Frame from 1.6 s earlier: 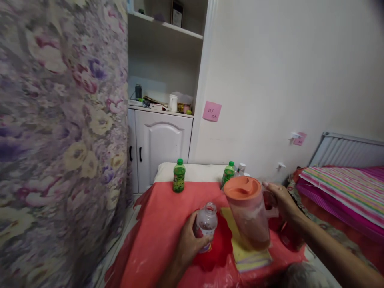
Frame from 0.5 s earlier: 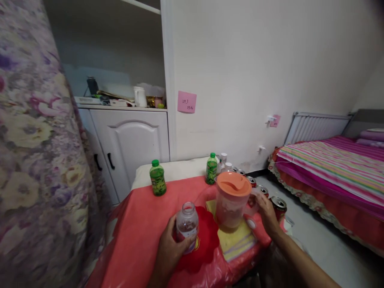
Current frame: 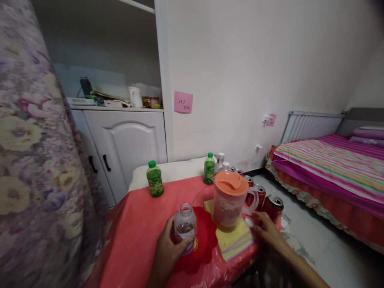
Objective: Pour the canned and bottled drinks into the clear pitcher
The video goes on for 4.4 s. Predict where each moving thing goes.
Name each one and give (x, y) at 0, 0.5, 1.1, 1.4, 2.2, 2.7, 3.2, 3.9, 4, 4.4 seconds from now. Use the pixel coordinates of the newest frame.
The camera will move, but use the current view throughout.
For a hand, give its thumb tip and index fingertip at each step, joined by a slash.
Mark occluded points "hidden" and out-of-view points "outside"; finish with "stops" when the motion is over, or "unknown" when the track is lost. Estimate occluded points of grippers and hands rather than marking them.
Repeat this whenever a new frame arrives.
white bottle cap: (249, 222) (250, 222) (225, 241) (206, 216) (195, 209) (190, 212) stops
left hand: (190, 235)/(182, 216) (190, 237)/(183, 217) (190, 240)/(183, 217) (192, 241)/(184, 217) (191, 246)/(187, 217) stops
right hand: (253, 226)/(249, 215) (249, 225)/(249, 220) (224, 253)/(219, 235) (205, 226)/(203, 210) (194, 218)/(187, 205) (195, 217)/(181, 220) (190, 219)/(186, 221) (193, 219)/(184, 211) (190, 225)/(190, 210) (192, 220)/(185, 211)

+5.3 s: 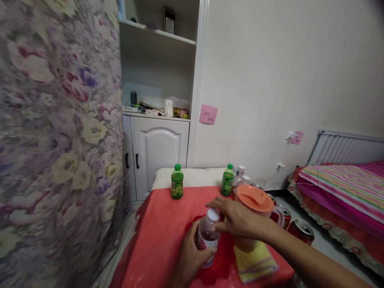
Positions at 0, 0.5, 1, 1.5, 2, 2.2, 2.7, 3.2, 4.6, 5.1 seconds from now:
clear plastic bottle with pink label: (208, 237) (209, 238) (208, 236) (210, 205) (225, 187) (227, 190) (227, 191) (228, 191) hidden (229, 190)
white bottle cap: (213, 215) (212, 216) (212, 216) (220, 183) (230, 173) (232, 177) stops
green bottle cap: (178, 166) (178, 166) (178, 166) (178, 166) (178, 166) (178, 166) (178, 166) (178, 166) (175, 170) (183, 176)
left hand: (211, 249)/(209, 222) (212, 251)/(211, 223) (210, 249)/(208, 222) (201, 231)/(191, 212) (198, 231)/(193, 217) (198, 231)/(194, 218) (198, 231)/(195, 219) (197, 230)/(194, 219) (192, 234)/(190, 220) (188, 226)/(185, 216)
right hand: (212, 228)/(207, 210) (213, 228)/(212, 218) (213, 228)/(211, 221) (220, 191)/(215, 184) (232, 179)/(227, 176) (234, 181)/(229, 179) (234, 184)/(229, 179) (230, 182)/(231, 179) (174, 179)/(173, 172) (186, 180)/(182, 177)

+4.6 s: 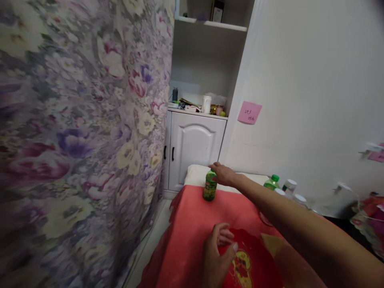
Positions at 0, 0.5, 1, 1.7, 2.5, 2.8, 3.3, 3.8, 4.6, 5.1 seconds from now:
green plastic bottle: (210, 186) (217, 187) (252, 251) (252, 252) (249, 252) (252, 255) (252, 255) (253, 255) (248, 247) (247, 244)
green bottle cap: (214, 169) (224, 177) (295, 269) (298, 260) (294, 254) (298, 256) (299, 257) (300, 256) outside outside
left hand: (232, 247)/(229, 229) (228, 237)/(223, 222) (244, 257)/(238, 226) (255, 267)/(251, 239) (254, 271)/(249, 236) (259, 273)/(254, 240) (261, 274)/(252, 239) (260, 275)/(253, 240) (257, 271)/(246, 234) (260, 265)/(244, 233)
right hand: (211, 177)/(209, 170) (226, 182)/(221, 177) (289, 270)/(275, 254) (291, 265)/(284, 253) (291, 264)/(279, 240) (290, 261)/(281, 250) (293, 264)/(283, 248) (287, 260)/(280, 246) outside outside

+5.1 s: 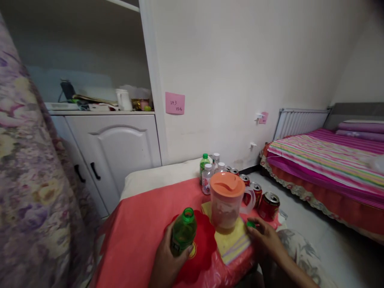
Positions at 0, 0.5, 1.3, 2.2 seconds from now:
green plastic bottle: (184, 231) (183, 229) (182, 230) (171, 230)
left hand: (190, 243)/(180, 223) (189, 240)/(177, 222) (189, 239)/(177, 222) (179, 236)/(169, 222)

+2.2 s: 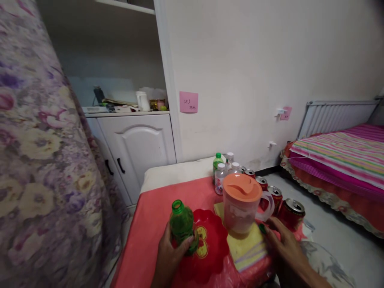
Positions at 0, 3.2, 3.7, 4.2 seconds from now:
green plastic bottle: (183, 226) (192, 221) (193, 224) (197, 227)
left hand: (191, 233)/(182, 218) (204, 227)/(191, 212) (203, 232)/(193, 214) (206, 241)/(198, 216)
right hand: (265, 228)/(262, 220) (267, 207)/(262, 204) (261, 194)/(260, 206) (266, 181)/(269, 195)

